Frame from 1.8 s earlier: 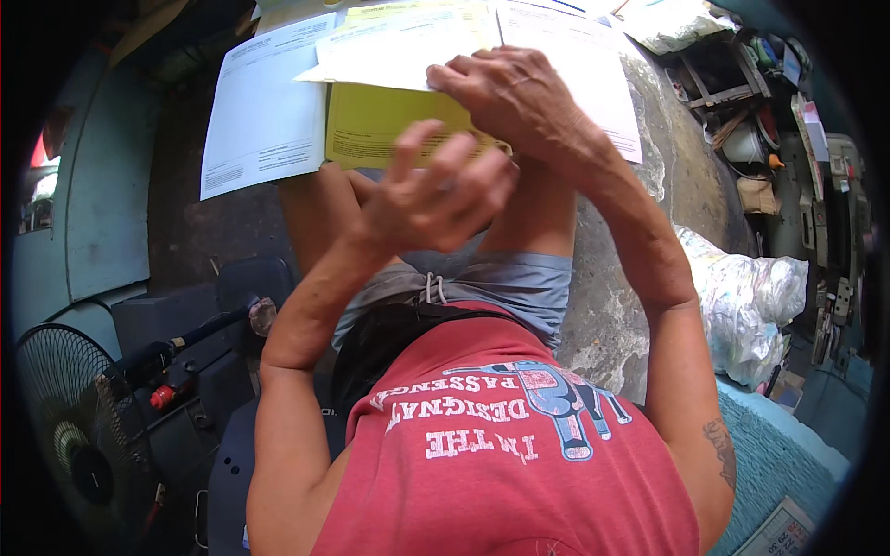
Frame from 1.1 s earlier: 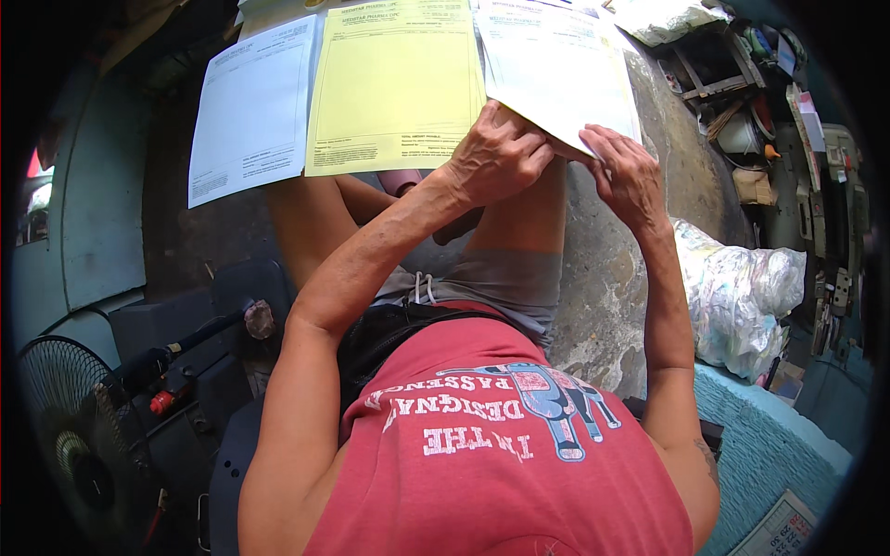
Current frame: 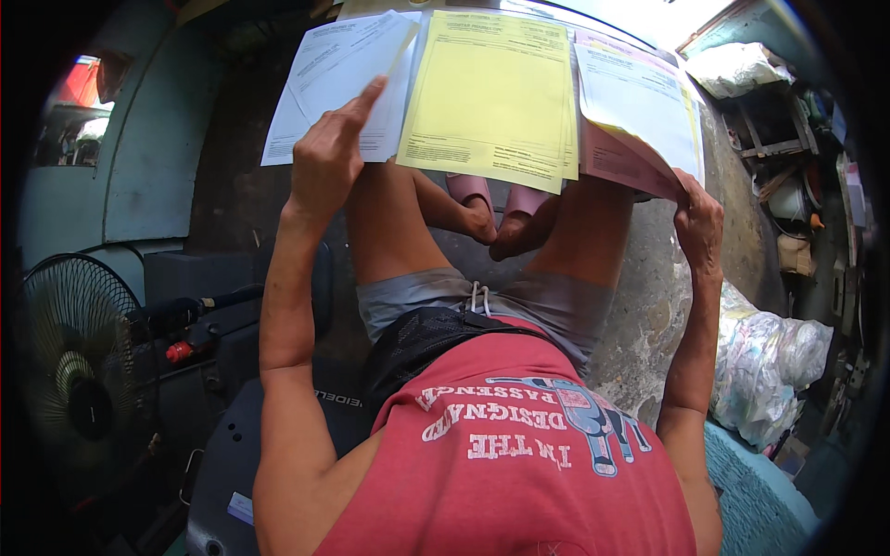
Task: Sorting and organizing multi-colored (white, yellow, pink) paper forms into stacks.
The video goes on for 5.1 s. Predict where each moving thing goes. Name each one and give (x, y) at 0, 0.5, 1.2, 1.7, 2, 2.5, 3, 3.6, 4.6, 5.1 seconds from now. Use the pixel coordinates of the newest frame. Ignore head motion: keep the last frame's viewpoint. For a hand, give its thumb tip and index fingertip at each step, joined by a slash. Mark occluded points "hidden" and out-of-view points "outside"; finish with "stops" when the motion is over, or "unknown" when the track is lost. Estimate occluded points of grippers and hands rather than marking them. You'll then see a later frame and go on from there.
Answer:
collated bundle of white, yellow and pink forms: (640, 108) (651, 105) (488, 91) (525, 80) (625, 94) (639, 132) (635, 117) (640, 109) (497, 86) (516, 64)
white form sheet: (348, 69) (495, 98) hidden hidden hidden hidden hidden hidden hidden hidden
white form sheet: hidden (345, 89) (345, 89) (345, 89) (345, 89) (345, 89) (343, 96) (454, 58) hidden hidden
left hand: (362, 130)/(380, 93) (461, 171)/(464, 157) (449, 173)/(459, 156) (605, 229)/(625, 210) (599, 195)/(611, 174) (578, 192)/(586, 171) (300, 176)/(304, 155) (451, 138)/(474, 124) (461, 166)/(472, 155) (589, 225)/(610, 199)
right hand: (683, 189)/(674, 166) (694, 171)/(687, 154) (509, 155)/(513, 145) (584, 99)/(570, 77) (678, 140)/(666, 126) (664, 212)/(660, 188) (677, 207)/(669, 183) (692, 192)/(688, 174) (528, 156)/(521, 138) (567, 100)/(564, 82)

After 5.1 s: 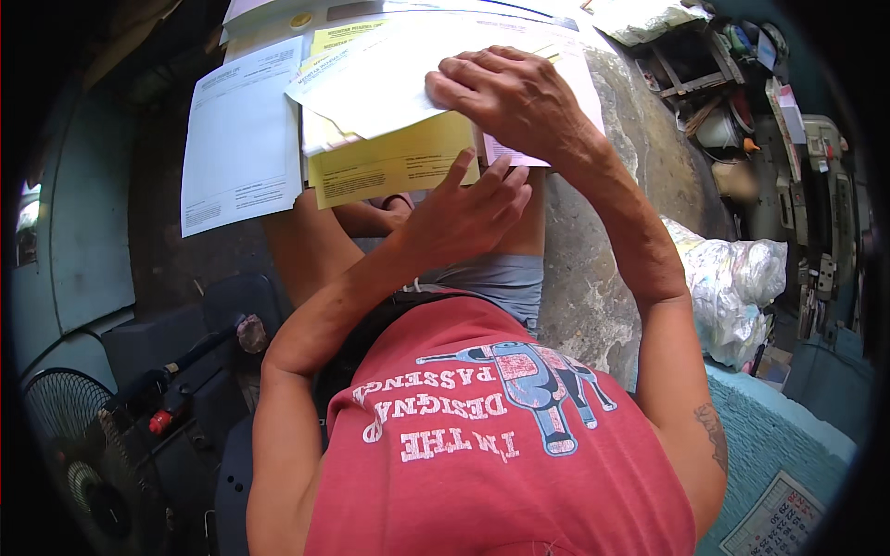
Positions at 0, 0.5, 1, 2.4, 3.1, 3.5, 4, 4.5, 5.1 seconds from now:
collated bundle of white, yellow and pink forms: (396, 76) (540, 93) (535, 92) (468, 48) (396, 85) (527, 64) (544, 100) stops
white form sheet: (243, 136) (243, 136) (243, 136) (391, 125) hidden hidden hidden hidden hidden
left hand: (502, 214)/(517, 186) (515, 176)/(522, 165) (371, 184)/(361, 151) (384, 199)/(386, 186) (474, 222)/(492, 203) (513, 177)/(527, 151) (507, 178)/(519, 157) (224, 236)/(218, 208) (204, 216)/(210, 203)
right hand: (454, 99)/(448, 83) (588, 148)/(576, 135) (590, 163)/(575, 142) (507, 88)/(497, 73) (448, 122)/(447, 111) (579, 108)/(567, 96) (582, 176)/(573, 153) (593, 168)/(578, 148) (592, 167)/(578, 145)

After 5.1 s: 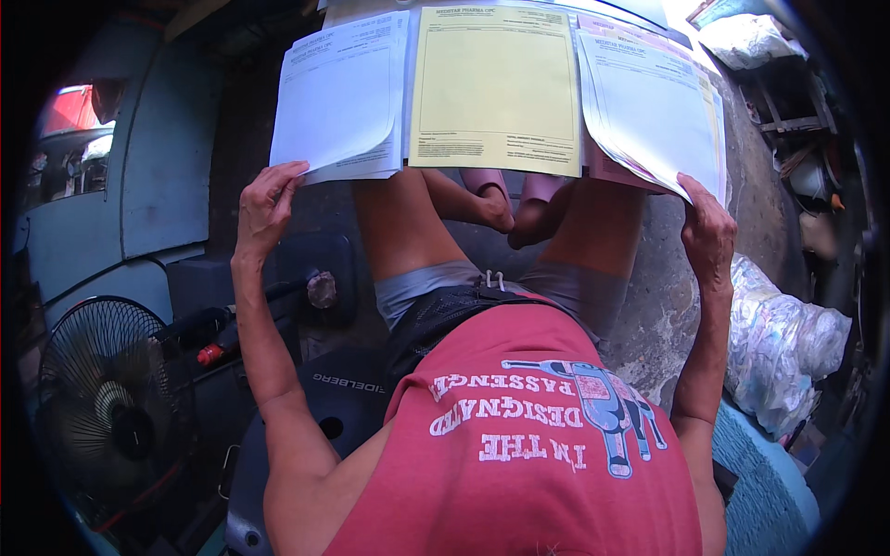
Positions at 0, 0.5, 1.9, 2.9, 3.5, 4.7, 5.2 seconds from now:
collated bundle of white, yellow and pink forms: (651, 114) (653, 110) (511, 74) (652, 118) (647, 109) (675, 83) (504, 89)
white form sheet: (338, 97) (347, 58) hidden hidden hidden hidden hidden
white form sheet: hidden hidden (344, 104) (344, 104) (337, 120) (500, 96) hidden
left hand: (293, 176)/(300, 164) (363, 111)/(390, 71) (476, 153)/(481, 139) (633, 187)/(639, 180) (315, 193)/(315, 173) (477, 172)/(487, 156) (463, 178)/(469, 165)
right hand: (694, 200)/(684, 174) (695, 194)/(687, 170) (526, 149)/(535, 139) (677, 205)/(672, 181) (696, 191)/(685, 165) (711, 120)/(701, 105) (524, 145)/(533, 140)

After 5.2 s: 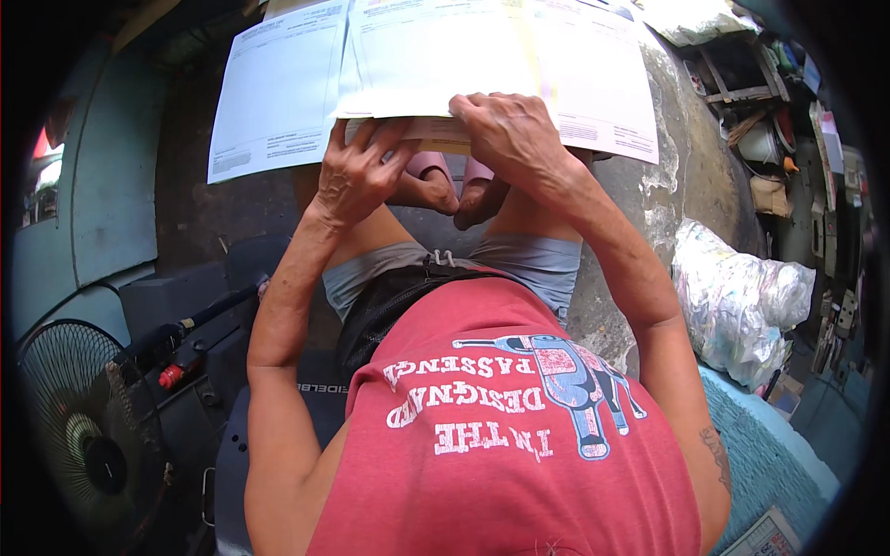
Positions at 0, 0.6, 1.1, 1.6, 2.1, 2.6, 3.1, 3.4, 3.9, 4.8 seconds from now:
collated bundle of white, yellow and pink forms: (442, 63) (442, 30) (583, 74) (594, 67) (580, 40) (482, 82) (480, 53) outside (448, 9) (440, 79)
left hand: (404, 154)/(409, 140) (538, 192)/(561, 167) (559, 151)/(568, 139) (562, 119)/(562, 95) (461, 25)/(447, 2) (412, 42)/(385, 40) (369, 4)/(375, 6) (300, 10)/outside (323, 13)/outside (367, 35)/(358, 33)
right hand: (463, 115)/(473, 110) (524, 57)/(508, 35) (632, 139)/(620, 122) (649, 135)/(641, 113) (715, 71)/(713, 45) (564, 73)/(579, 55) (583, 35)/(584, 15) (599, 37)/(611, 13) (560, 17)/(578, 6) (510, 36)/(515, 40)

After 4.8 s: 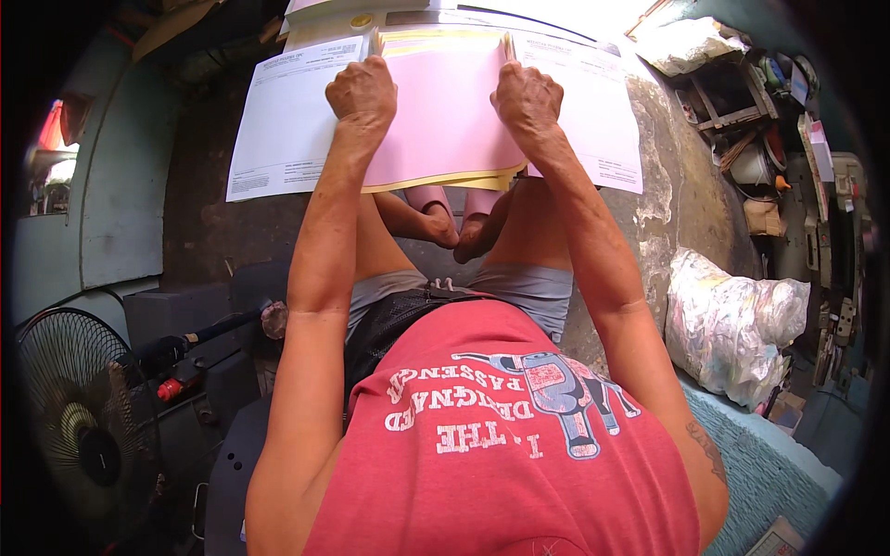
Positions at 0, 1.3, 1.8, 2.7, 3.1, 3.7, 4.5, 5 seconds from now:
collated bundle of white, yellow and pink forms: (442, 118) (433, 74) (443, 76) (437, 100) (441, 132) (458, 130) (460, 70) (432, 80)
left hand: (379, 75)/(370, 73) (312, 55)/(284, 20) (354, 53)/(352, 43) (382, 99)/(374, 95) (400, 93)/(373, 75) (416, 80)/(408, 85) (391, 34)/(382, 17) (377, 55)/(372, 49)
right hand: (505, 78)/(510, 81) (556, 64)/(579, 23) (544, 65)/(556, 63) (491, 101)/(501, 58) (490, 108)/(480, 84) (492, 77)/(491, 67) (535, 48)/(546, 17) (506, 90)/(509, 69)

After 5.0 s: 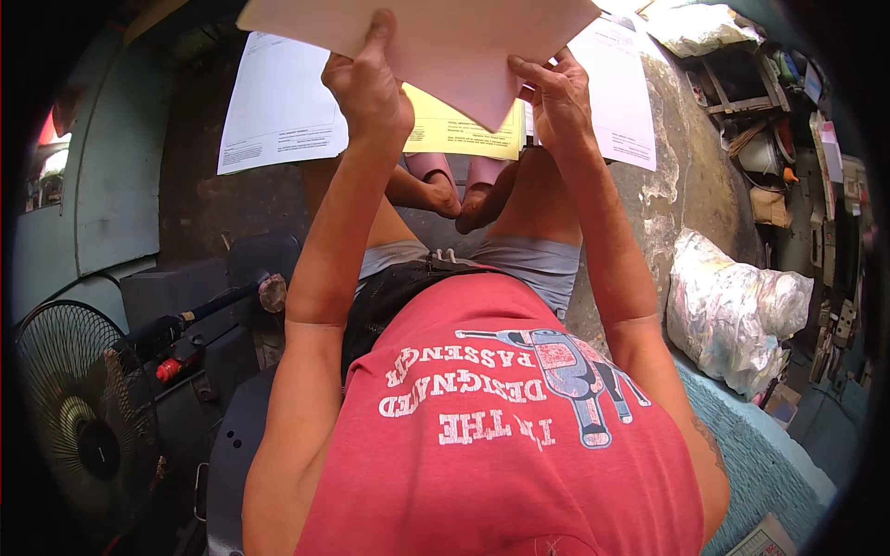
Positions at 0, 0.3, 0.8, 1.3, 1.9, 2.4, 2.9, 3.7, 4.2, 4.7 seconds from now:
collated bundle of white, yellow and pink forms: (438, 42) (440, 62) (461, 70) (460, 6) (451, 39) outside outside outside stops
left hand: (378, 15)/(372, 10) (344, 36)/(374, 43) (400, 67)/(393, 51) (316, 35)/(341, 30) (354, 42)/(343, 23) outside outside outside stops
right hand: (518, 55)/(521, 34) (540, 97)/(515, 70) (524, 74)/(528, 40) (595, 37)/(583, 31) (542, 67)/(546, 54) outside outside outside outside outside

